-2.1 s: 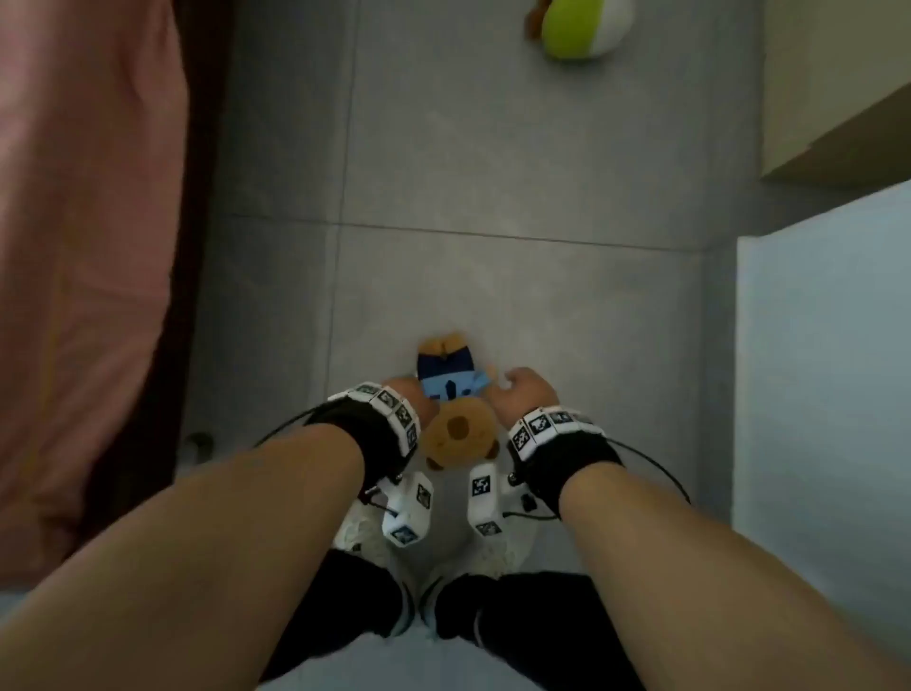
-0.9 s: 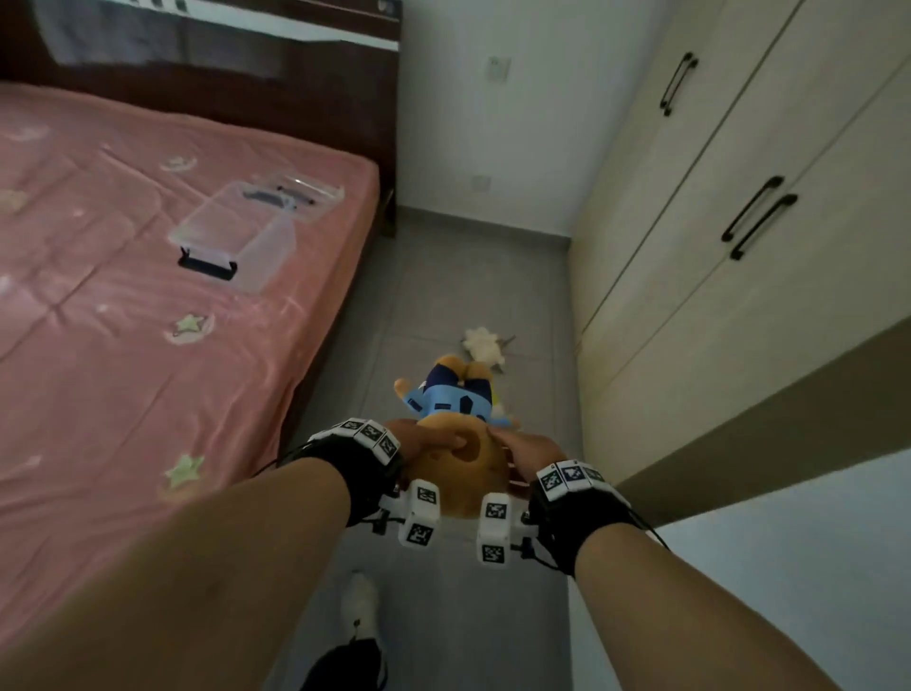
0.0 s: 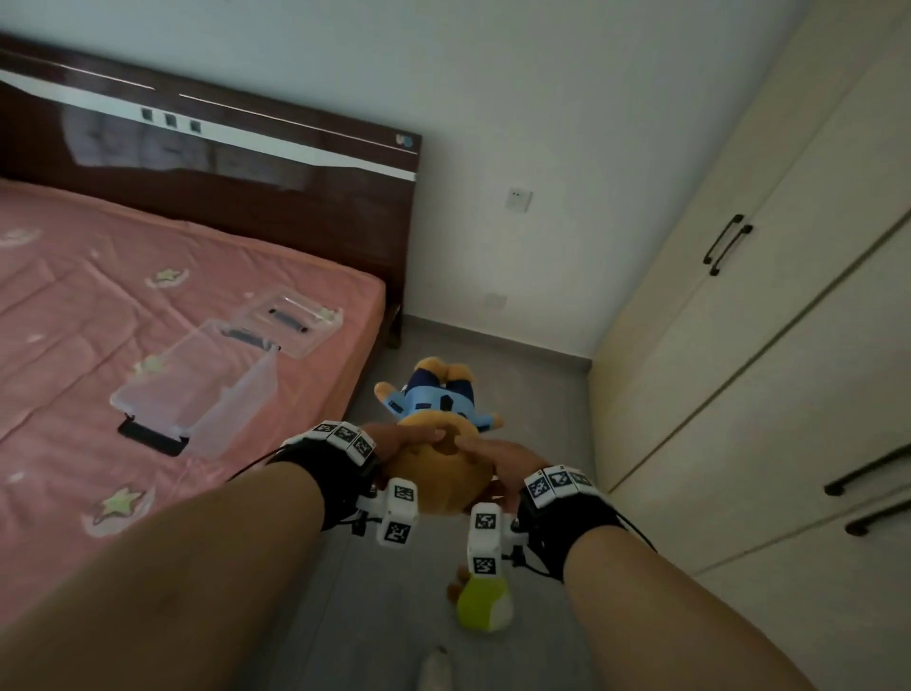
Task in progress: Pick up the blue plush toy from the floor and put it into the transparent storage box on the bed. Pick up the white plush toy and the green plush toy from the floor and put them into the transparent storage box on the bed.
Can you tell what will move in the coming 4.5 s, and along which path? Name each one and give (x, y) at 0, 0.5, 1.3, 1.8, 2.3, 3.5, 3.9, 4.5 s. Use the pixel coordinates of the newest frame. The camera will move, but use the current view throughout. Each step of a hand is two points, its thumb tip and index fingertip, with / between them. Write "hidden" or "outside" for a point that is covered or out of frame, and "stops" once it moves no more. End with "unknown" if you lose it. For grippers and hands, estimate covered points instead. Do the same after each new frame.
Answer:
brown plush toy in blue shirt: (438, 435) (292, 331) (243, 356) (247, 379) (244, 370) (233, 367) stops
left hand: (451, 433)/(421, 443) (274, 295)/(269, 328) (173, 378)/(171, 392) (177, 390)/(172, 400) (185, 359)/(182, 374) (481, 372)/(478, 376) unknown
right hand: (450, 436)/(460, 448) (299, 289)/(321, 318) (206, 330)/(232, 314) (217, 348)/(229, 336) (208, 335)/(223, 310) (514, 392)/(539, 380) (553, 421)/(574, 424) (529, 492)/(532, 500)

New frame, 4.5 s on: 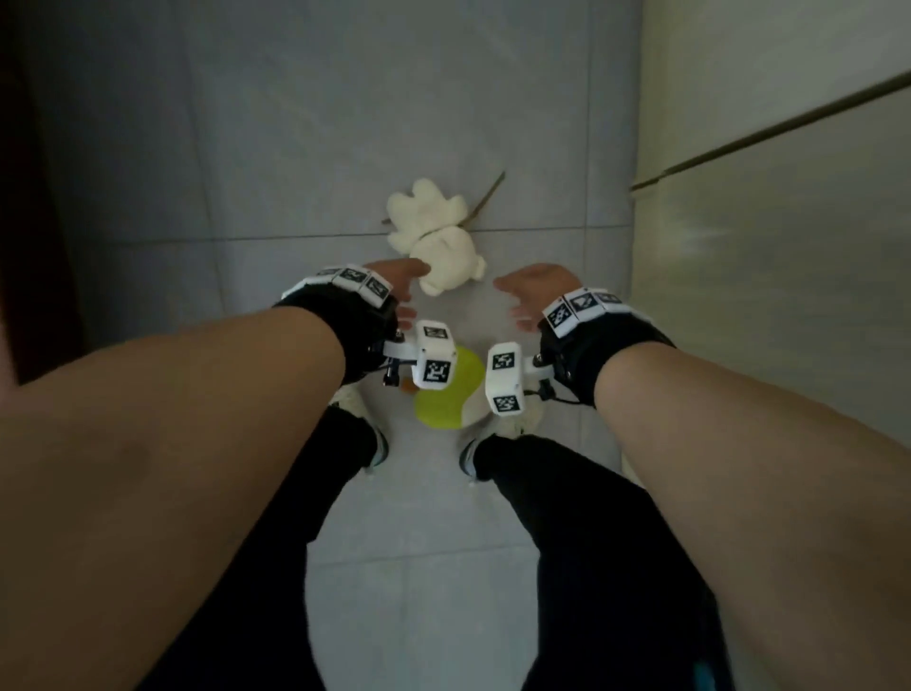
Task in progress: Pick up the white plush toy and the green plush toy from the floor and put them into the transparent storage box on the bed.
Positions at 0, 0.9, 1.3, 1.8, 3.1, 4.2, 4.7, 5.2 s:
white plush toy: (434, 238) (418, 284) (398, 225) hidden hidden outside hidden hidden
green and white plush toy: (451, 392) (444, 391) (496, 305) hidden hidden hidden hidden outside
left hand: (430, 268)/(415, 287) (430, 301)/(416, 317) (419, 261)/(404, 287) unknown
right hand: (494, 282)/(503, 284) (439, 399)/(469, 346) (493, 311)/(488, 274) unknown

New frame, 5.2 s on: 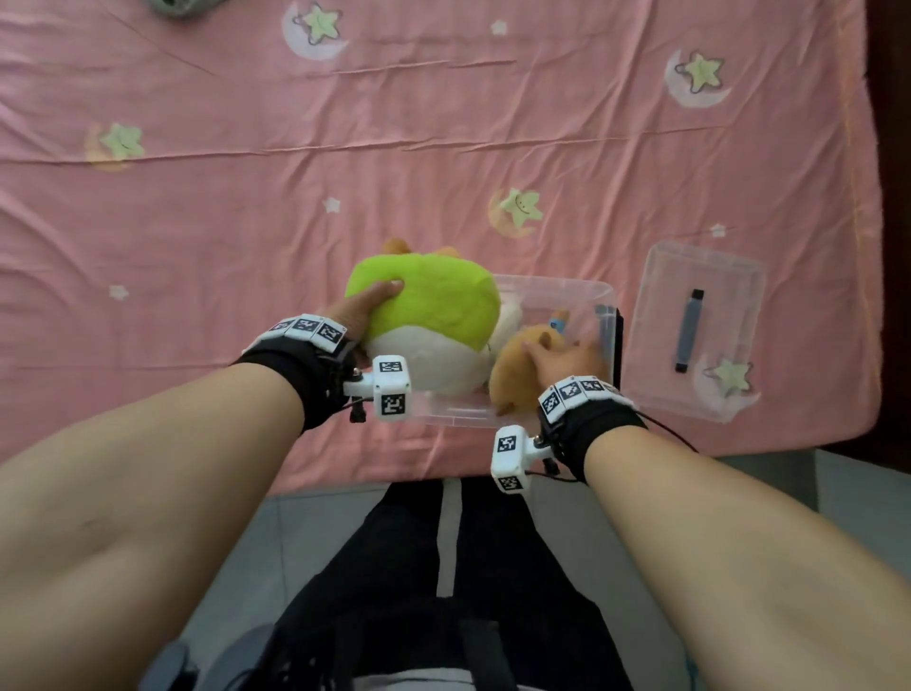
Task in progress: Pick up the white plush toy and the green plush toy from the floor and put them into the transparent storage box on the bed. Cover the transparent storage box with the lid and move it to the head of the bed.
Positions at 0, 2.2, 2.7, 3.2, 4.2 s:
brown plush toy in blue shirt: (528, 368) (483, 351) (475, 350) (479, 352) (469, 347)
green and white plush toy: (426, 321) hidden (539, 345) (551, 345) (551, 345)
left hand: (409, 289)/(411, 304) (466, 356)/(469, 324) (454, 355)/(462, 308) (484, 335)/(468, 296) (679, 360)/(641, 344)

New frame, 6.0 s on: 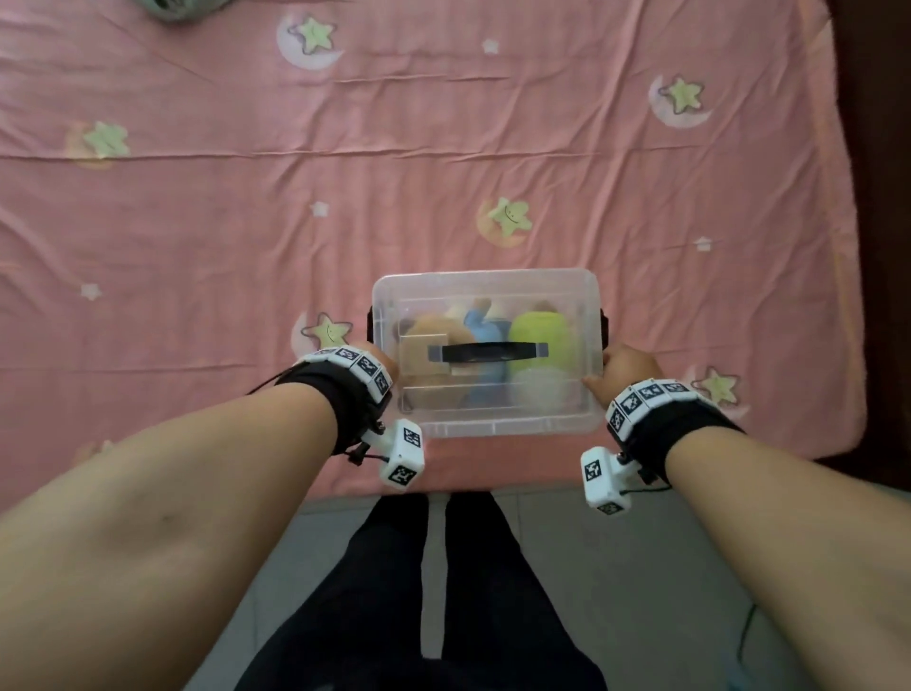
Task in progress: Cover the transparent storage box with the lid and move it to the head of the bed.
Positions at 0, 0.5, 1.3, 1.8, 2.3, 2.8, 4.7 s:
brown plush toy in blue shirt: (455, 350) (455, 350) (455, 350) (455, 350) (455, 350) (471, 377) outside
green and white plush toy: (542, 356) (542, 356) (542, 356) (542, 356) (542, 356) (561, 392) (907, 422)
transparent storage box: (487, 362) (487, 362) (487, 362) (487, 362) (487, 362) (505, 385) outside
transparent lid with handle: (487, 350) (492, 351) (487, 347) (489, 345) (489, 348) (504, 374) outside
left hand: (390, 375)/(378, 375) (395, 354)/(384, 356) (403, 348)/(360, 331) (404, 346)/(384, 359) (402, 348)/(382, 368) (402, 374)/(388, 369) outside
right hand: (588, 376)/(600, 375) (596, 351)/(602, 360) (580, 338)/(619, 344) (578, 338)/(596, 354) (578, 342)/(599, 356) (622, 415)/(622, 411) outside

